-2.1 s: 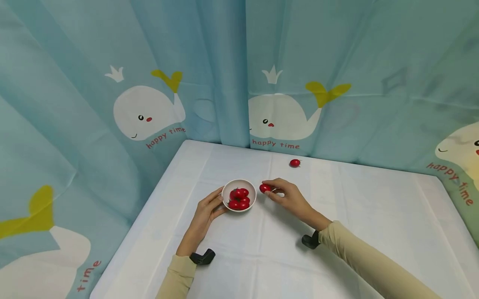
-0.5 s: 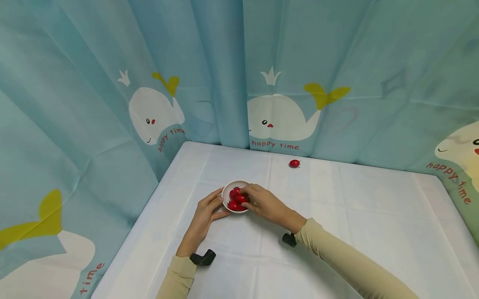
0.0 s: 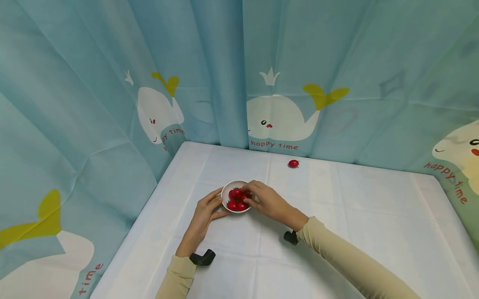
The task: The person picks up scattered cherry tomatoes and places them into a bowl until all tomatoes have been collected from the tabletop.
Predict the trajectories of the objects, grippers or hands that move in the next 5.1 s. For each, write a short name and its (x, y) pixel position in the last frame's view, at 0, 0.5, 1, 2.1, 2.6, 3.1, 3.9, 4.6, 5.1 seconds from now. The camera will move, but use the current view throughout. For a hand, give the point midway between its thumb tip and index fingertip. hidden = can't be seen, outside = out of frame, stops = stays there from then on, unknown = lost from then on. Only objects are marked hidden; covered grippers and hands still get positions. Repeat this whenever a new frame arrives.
red cherry tomato: (293, 164) (293, 164) (293, 164) (293, 164) (293, 164) (290, 164) (268, 170) (251, 180) (243, 192)
right hand: (242, 197) (251, 189) (271, 173) (294, 163) (294, 164) (290, 165) (267, 172) (250, 184) (241, 194)

